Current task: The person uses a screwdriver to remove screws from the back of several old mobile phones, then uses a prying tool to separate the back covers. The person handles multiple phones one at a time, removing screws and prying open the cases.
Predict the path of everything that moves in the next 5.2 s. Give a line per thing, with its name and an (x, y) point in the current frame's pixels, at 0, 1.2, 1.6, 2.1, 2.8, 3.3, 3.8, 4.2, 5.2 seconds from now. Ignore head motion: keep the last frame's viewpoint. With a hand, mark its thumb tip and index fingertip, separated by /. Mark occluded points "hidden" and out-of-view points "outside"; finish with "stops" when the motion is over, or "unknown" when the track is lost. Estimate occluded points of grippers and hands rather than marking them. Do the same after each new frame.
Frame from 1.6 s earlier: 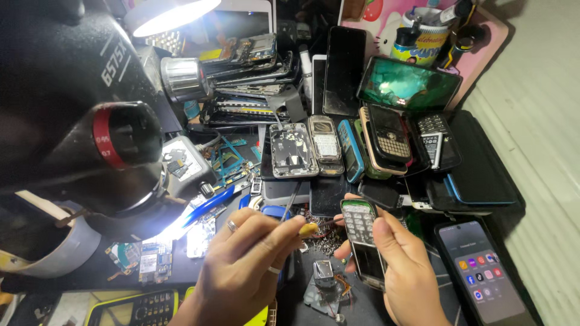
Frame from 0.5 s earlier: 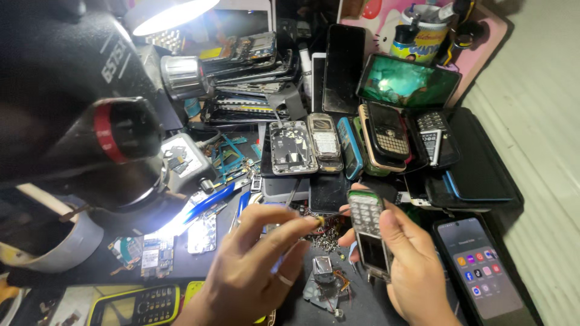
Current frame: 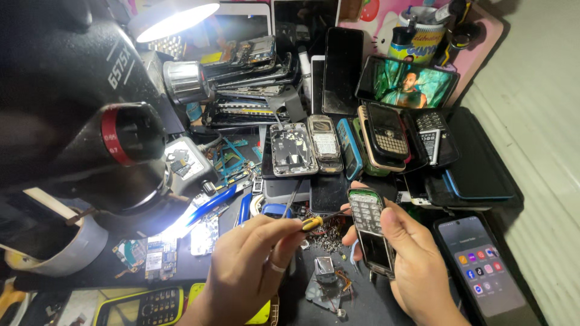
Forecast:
small yellow and black screwdriver: (311, 224) (306, 224) (307, 232) (301, 229) (302, 231) (316, 262) outside outside hidden
thin metal prying tool: (292, 199) (292, 199) (292, 199) (292, 199) (292, 199) (292, 199) (292, 199) (292, 199) (281, 191)
left hand: (299, 238)/(297, 223) (292, 231)/(286, 223) (296, 240)/(293, 233) (293, 238)/(290, 229) (292, 242)/(289, 231) (307, 259)/(304, 257) outside outside (276, 220)/(278, 211)
right hand: (392, 209)/(358, 191) (391, 203)/(355, 190) (393, 200)/(354, 195) (386, 199)/(352, 201) (390, 198)/(357, 198) (390, 198)/(355, 193) (397, 193)/(356, 202) stops

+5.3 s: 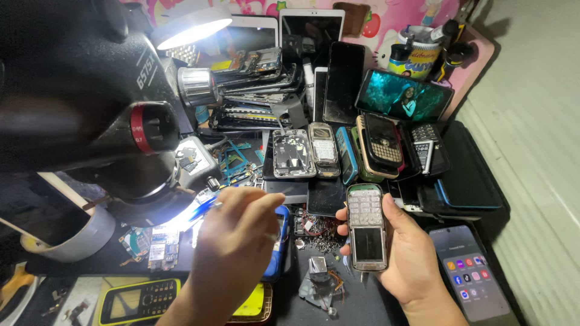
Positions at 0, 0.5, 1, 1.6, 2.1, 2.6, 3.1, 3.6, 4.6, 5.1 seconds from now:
old silver keypad phone with green end: (367, 226) (368, 227) (356, 235) (348, 244) (343, 251) (344, 258) (348, 263) (349, 262) (351, 259) (379, 220)
thin metal prying tool: (275, 200) (293, 214) (301, 231) (266, 212) (267, 214) (267, 209) (273, 210) (273, 212) (273, 206) (292, 220)
left hand: (269, 227)/(278, 200) (277, 219)/(269, 201) (317, 235)/(326, 224) (276, 213)/(275, 206) (276, 213)/(275, 207) (272, 206)/(271, 207) (276, 205)/(275, 203) (281, 209)/(280, 206) (270, 201)/(270, 200) (302, 221)/(298, 212)
right hand: (392, 196)/(354, 201) (392, 198)/(353, 201) (378, 204)/(349, 208) (369, 208)/(330, 207) (356, 214)/(323, 221) (354, 218)/(325, 244) (356, 221)/(327, 248) (358, 222)/(328, 242) (361, 217)/(322, 240) (408, 189)/(361, 183)

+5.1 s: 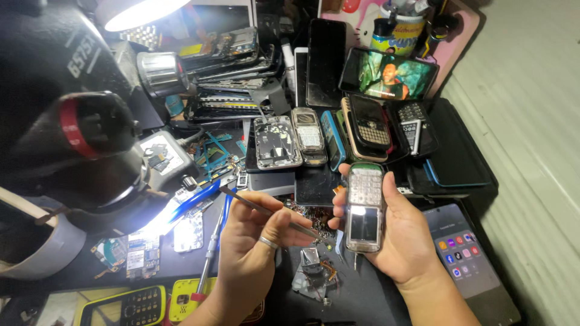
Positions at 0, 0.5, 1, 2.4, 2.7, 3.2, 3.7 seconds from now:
old silver keypad phone with green end: (364, 206) (364, 203) (367, 204) (381, 209) (381, 211) (378, 213) (360, 209)
thin metal prying tool: (272, 215) (305, 268) (358, 259) (366, 257) (365, 256) (346, 293) (281, 277)
left hand: (283, 214)/(278, 205) (326, 261)/(320, 258) (341, 293)/(346, 286) (349, 291)/(356, 260) (351, 292)/(355, 258) (347, 286)/(341, 283) (321, 243)/(311, 241)
right hand: (392, 172)/(343, 169) (399, 172)/(347, 162) (408, 176)/(355, 161) (434, 192)/(388, 167) (434, 198)/(389, 173) (432, 206)/(388, 180) (383, 188)/(374, 172)

